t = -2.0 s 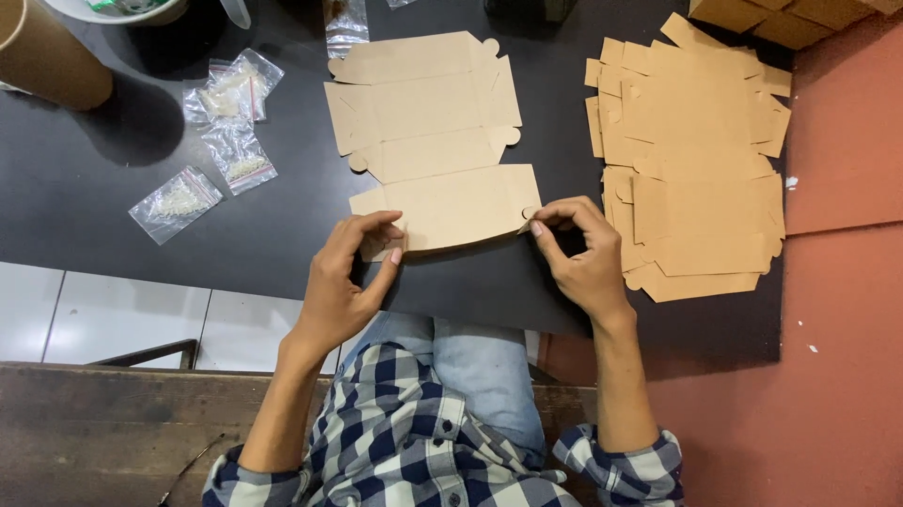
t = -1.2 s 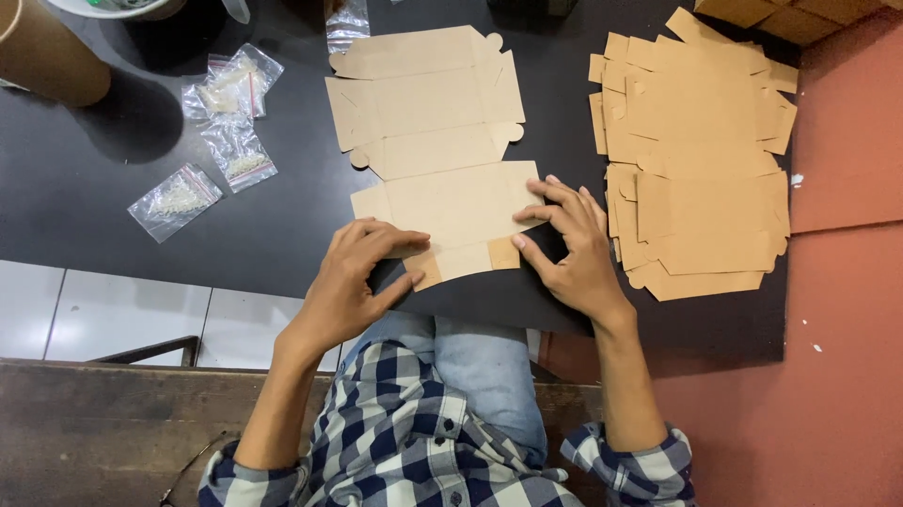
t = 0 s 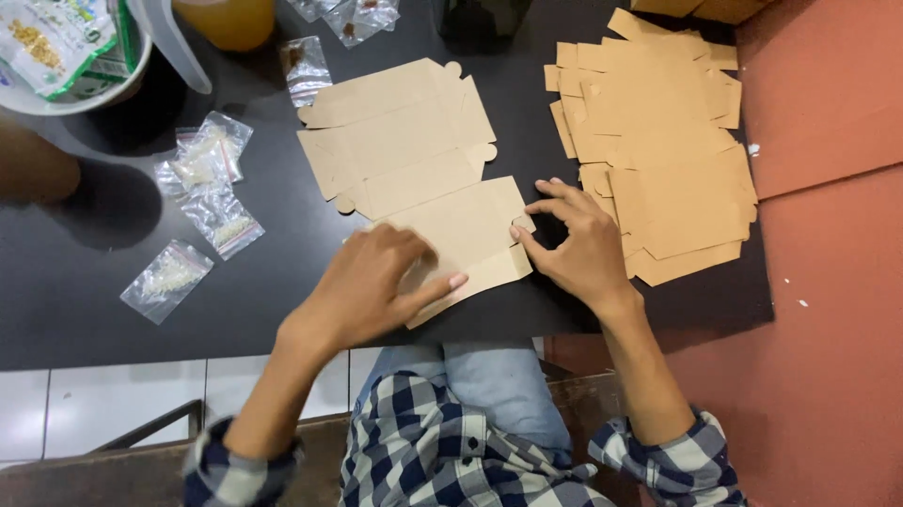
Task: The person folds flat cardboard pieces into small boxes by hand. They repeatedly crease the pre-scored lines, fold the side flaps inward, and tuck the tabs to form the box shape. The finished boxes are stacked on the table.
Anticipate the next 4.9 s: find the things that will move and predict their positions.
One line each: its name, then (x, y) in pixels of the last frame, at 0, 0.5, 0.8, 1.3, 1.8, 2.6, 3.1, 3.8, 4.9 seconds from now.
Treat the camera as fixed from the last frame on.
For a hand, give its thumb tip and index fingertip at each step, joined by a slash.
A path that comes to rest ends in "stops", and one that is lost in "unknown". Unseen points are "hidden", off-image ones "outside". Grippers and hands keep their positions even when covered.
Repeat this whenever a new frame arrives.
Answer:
left hand: (459, 280)/(434, 266) (495, 263)/(481, 156) (491, 261)/(479, 158) (491, 265)/(489, 153) (484, 260)/(490, 190) (480, 236)/(477, 229) (476, 235)/(480, 225) stops
right hand: (517, 231)/(526, 213) (531, 213)/(532, 215) (525, 217)/(529, 215) (496, 221)/(498, 217) (485, 238)/(485, 220) (497, 242)/(505, 150) (483, 189)/(501, 97) (501, 244)/(516, 148) (480, 177)/(493, 95)

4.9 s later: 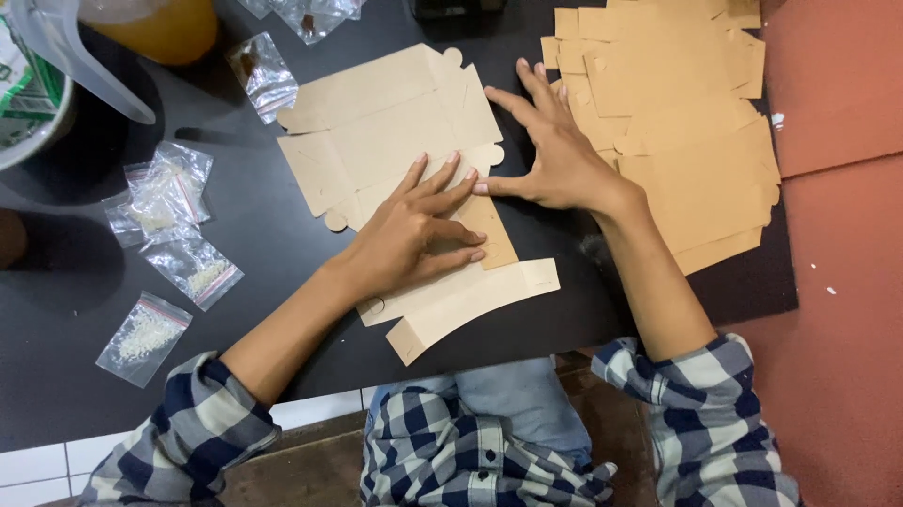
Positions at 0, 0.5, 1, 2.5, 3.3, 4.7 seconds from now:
right hand: (477, 187)/(484, 90) (505, 246)/(495, 111) (509, 264)/(498, 110) (506, 258)/(497, 110) (497, 239)/(498, 111) (502, 258)/(493, 115)

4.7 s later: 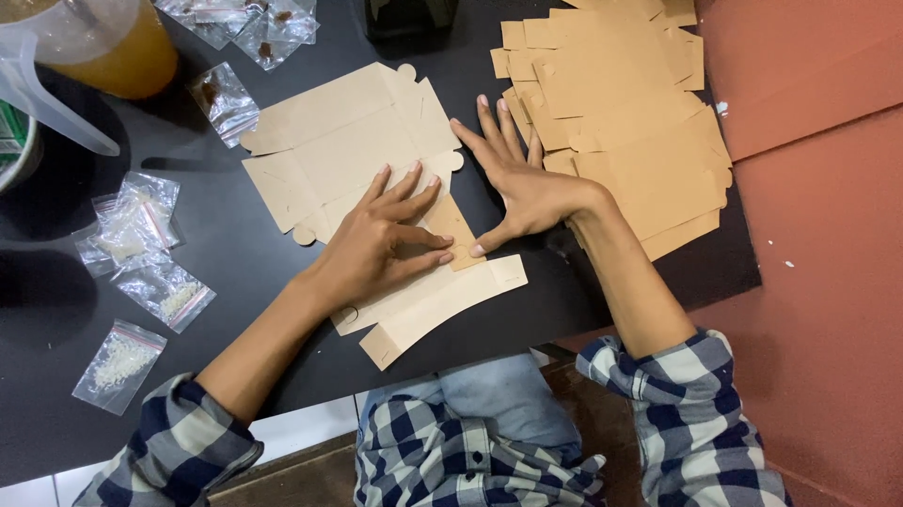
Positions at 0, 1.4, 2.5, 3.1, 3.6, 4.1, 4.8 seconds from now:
left hand: (450, 260)/(449, 249) (450, 258)/(450, 242) (364, 337)/(322, 291) (369, 337)/(376, 310) (377, 307)/(354, 255) (388, 304)/(312, 190) (368, 270)/(300, 179)
right hand: (469, 260)/(449, 125) (443, 195)/(453, 120) (430, 262)/(341, 202) (391, 265)/(349, 208) (385, 265)/(349, 217) stops

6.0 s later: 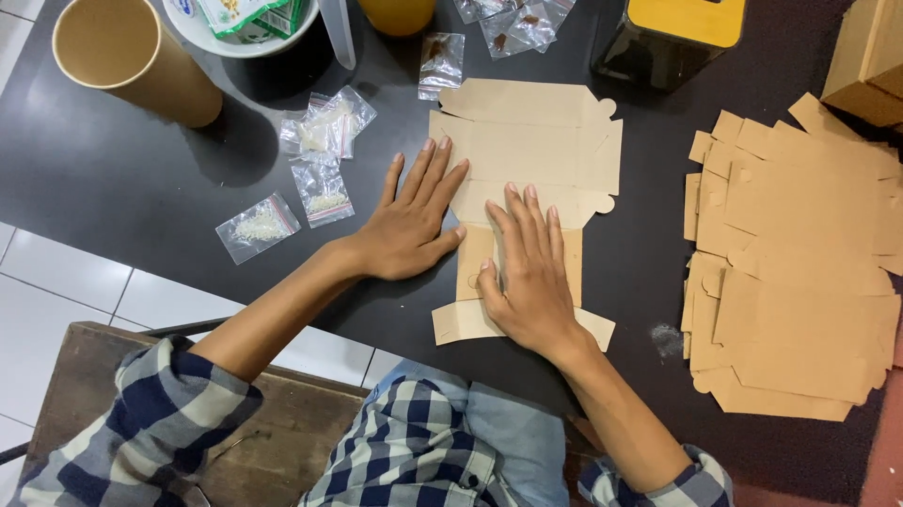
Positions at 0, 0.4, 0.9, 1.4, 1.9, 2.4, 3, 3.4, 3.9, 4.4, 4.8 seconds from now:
left hand: (465, 230)/(467, 162) (469, 292)/(466, 163) (469, 290)/(467, 162) (467, 227)/(466, 161) (475, 291)/(467, 162) (469, 304)/(466, 162) (475, 236)/(467, 161) (475, 285)/(466, 162) (471, 304)/(467, 162) (476, 248)/(467, 162) (480, 261)/(468, 162)

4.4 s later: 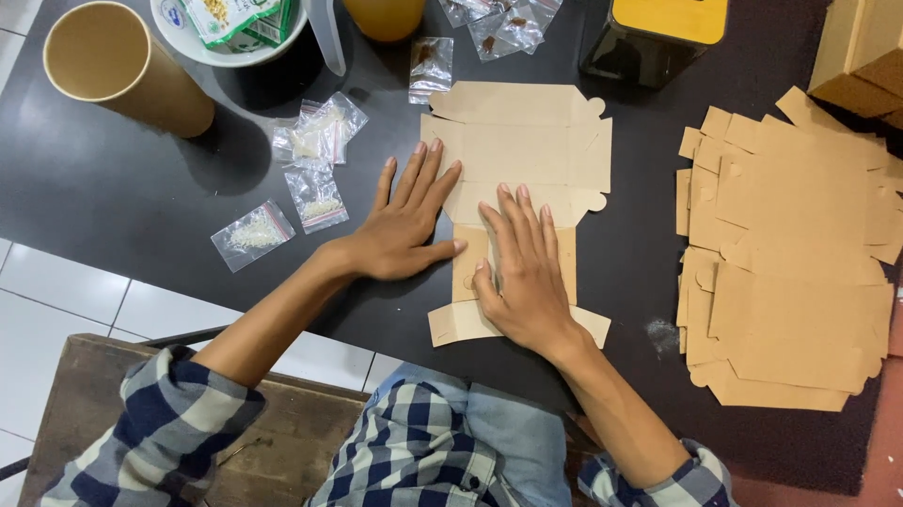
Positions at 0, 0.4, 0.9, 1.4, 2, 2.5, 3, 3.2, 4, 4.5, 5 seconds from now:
flat die-cut cardboard box blank: (516, 208) (517, 209) (516, 208) (514, 211) (507, 221) (511, 242) (512, 263) (508, 301) (477, 363) (498, 327) (506, 340)
left hand: (470, 249)/(460, 164) (475, 262)/(460, 164) (467, 303)/(459, 164) (468, 273)/(459, 161) (461, 224)/(455, 163) (459, 304)/(481, 205) (442, 328)/(465, 261) (432, 346)/(438, 315) (408, 327)/(404, 305) (564, 354)/(536, 270) (552, 360)/(555, 285)
right hand: (483, 266)/(478, 208) (483, 266)/(479, 207) (484, 267)/(479, 209) (484, 265)/(480, 207) (527, 244)/(497, 215) (597, 299)/(545, 270) (603, 323)/(584, 310) (603, 359)/(595, 350) (581, 317)/(578, 303) (593, 297)/(591, 287) (602, 295)/(591, 289)

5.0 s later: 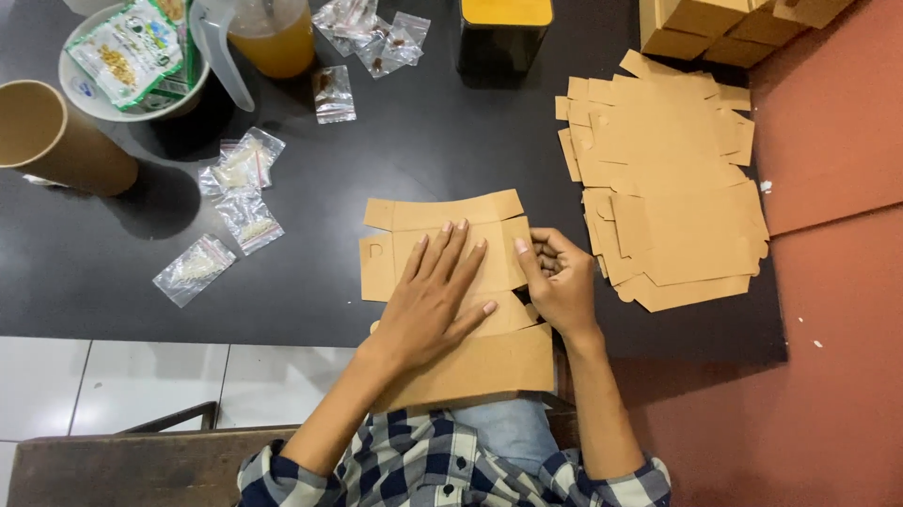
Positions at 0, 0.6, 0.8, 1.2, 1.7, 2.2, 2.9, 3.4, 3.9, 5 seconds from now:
flat die-cut cardboard box blank: (456, 303) (430, 285) stops
left hand: (497, 306)/(483, 243) (476, 299)/(473, 223) (474, 292)/(474, 230) (470, 269)/(473, 224) (475, 265)/(474, 211) stops
right hand: (526, 242)/(517, 241) (482, 263)/(478, 244) (476, 271)/(481, 227) (483, 268)/(491, 150) (481, 259)/(493, 152) (483, 208)/(495, 154) (485, 250)/(493, 156) (483, 255)/(494, 158) (483, 205)/(497, 160) (481, 230)/(497, 180)

